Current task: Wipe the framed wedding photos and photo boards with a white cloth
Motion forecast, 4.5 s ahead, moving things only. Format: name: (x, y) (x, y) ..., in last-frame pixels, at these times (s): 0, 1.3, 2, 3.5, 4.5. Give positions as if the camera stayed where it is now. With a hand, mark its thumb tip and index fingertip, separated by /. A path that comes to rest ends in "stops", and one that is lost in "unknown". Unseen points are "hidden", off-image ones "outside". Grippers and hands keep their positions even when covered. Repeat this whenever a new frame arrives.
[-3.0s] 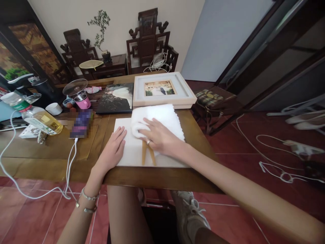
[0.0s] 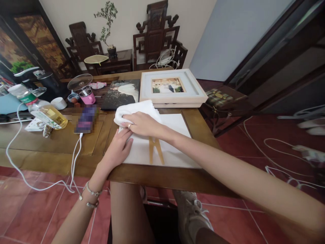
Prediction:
white cloth: (137, 115) (181, 115) (205, 173) (173, 115) (165, 113)
right hand: (126, 123)/(125, 126) (172, 121)/(168, 123) (205, 199)/(191, 203) (157, 122)/(153, 123) (151, 119)/(150, 121)

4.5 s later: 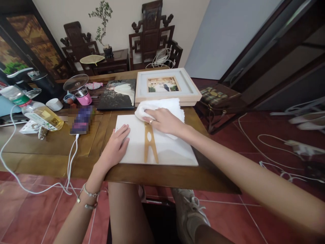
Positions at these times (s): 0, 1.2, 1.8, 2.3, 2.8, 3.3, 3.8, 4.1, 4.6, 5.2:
white cloth: (160, 113) (155, 114) (154, 139) (151, 118) (157, 144) (141, 134) (159, 130) (133, 115) (174, 115) (187, 133)
left hand: (129, 138)/(133, 129) (127, 137)/(131, 128) (126, 136)/(131, 129) (126, 136)/(131, 128) (126, 137)/(131, 128) (113, 126)/(118, 117) (128, 136)/(133, 130) (129, 137)/(134, 131) (128, 139)/(132, 131) (129, 140)/(132, 132)
right hand: (147, 119)/(146, 121) (141, 124)/(138, 122) (141, 158)/(133, 152) (139, 133)/(134, 130) (143, 164)/(133, 157) (132, 156)/(123, 153) (147, 144)/(138, 142) (121, 122)/(122, 126) (162, 117)/(164, 123) (188, 148)/(180, 145)

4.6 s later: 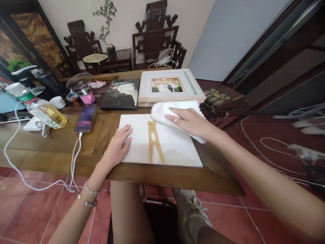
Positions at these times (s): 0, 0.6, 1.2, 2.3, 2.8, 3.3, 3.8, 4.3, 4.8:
white cloth: (178, 116) (190, 134) (191, 134) (190, 144) (180, 121) (171, 158) (163, 120) (164, 149) (157, 122)
right hand: (166, 117)/(167, 123) (191, 148)/(183, 146) (186, 145)/(180, 145) (185, 160)/(177, 163) (169, 132)/(163, 134) (163, 176)/(148, 171) (153, 133)/(146, 131) (155, 176)/(142, 169) (146, 138)/(139, 135)

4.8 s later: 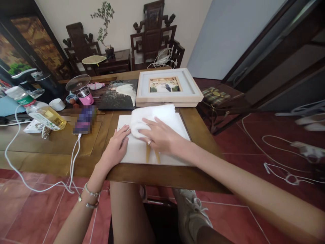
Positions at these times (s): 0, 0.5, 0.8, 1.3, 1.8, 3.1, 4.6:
white cloth: (155, 122) (158, 152) (158, 143) (141, 136) (162, 130) (191, 149) (184, 132)
left hand: (128, 138)/(134, 132) (127, 138)/(134, 132) (128, 138)/(134, 132) (111, 127)/(112, 113) (129, 136)/(135, 131) (130, 139)/(134, 133) unknown
right hand: (145, 138)/(138, 135) (144, 178)/(133, 169) (149, 164)/(137, 160) (137, 158)/(125, 155) (153, 144)/(147, 146) (189, 166)/(181, 167) (178, 145)/(171, 148)

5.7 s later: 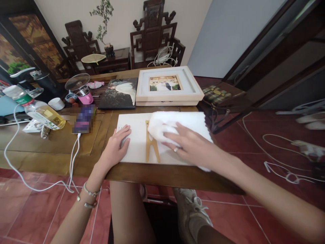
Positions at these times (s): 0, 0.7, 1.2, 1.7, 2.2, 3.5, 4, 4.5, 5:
white cloth: (180, 134) (175, 148) (164, 116) (167, 151) (172, 121) (155, 118) (163, 152) (159, 124) (144, 147)
left hand: (130, 139)/(134, 132) (130, 139)/(134, 132) (130, 139)/(134, 132) (129, 139)/(134, 132) (129, 139)/(134, 132) (129, 139)/(134, 132) (128, 140)/(136, 133) (130, 139)/(135, 132) (118, 133)/(121, 117)
right hand: (171, 146)/(159, 144) (168, 167)/(161, 172) (164, 132)/(147, 129) (155, 174)/(146, 174) (168, 133)/(154, 127) (150, 133)/(138, 128) (144, 173)/(140, 170) (155, 141)/(140, 137) (141, 173)/(135, 173)

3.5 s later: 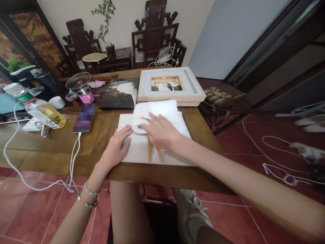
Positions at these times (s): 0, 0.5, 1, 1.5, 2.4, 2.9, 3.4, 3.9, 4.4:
white cloth: (156, 118) (164, 152) (160, 124) (145, 147) (131, 115) (176, 112) (193, 144) (188, 114) (202, 161)
left hand: (131, 139)/(136, 132) (129, 139)/(137, 133) (131, 139)/(136, 132) (120, 132)/(123, 117) (129, 138)/(135, 137) (130, 139)/(136, 133) stops
right hand: (151, 133)/(139, 128) (146, 173)/(141, 170) (157, 142)/(142, 137) (142, 173)/(136, 173) (129, 128)/(120, 129) (173, 124)/(160, 121) (201, 166)/(179, 165) (189, 127)/(173, 124) (208, 185)/(184, 186)

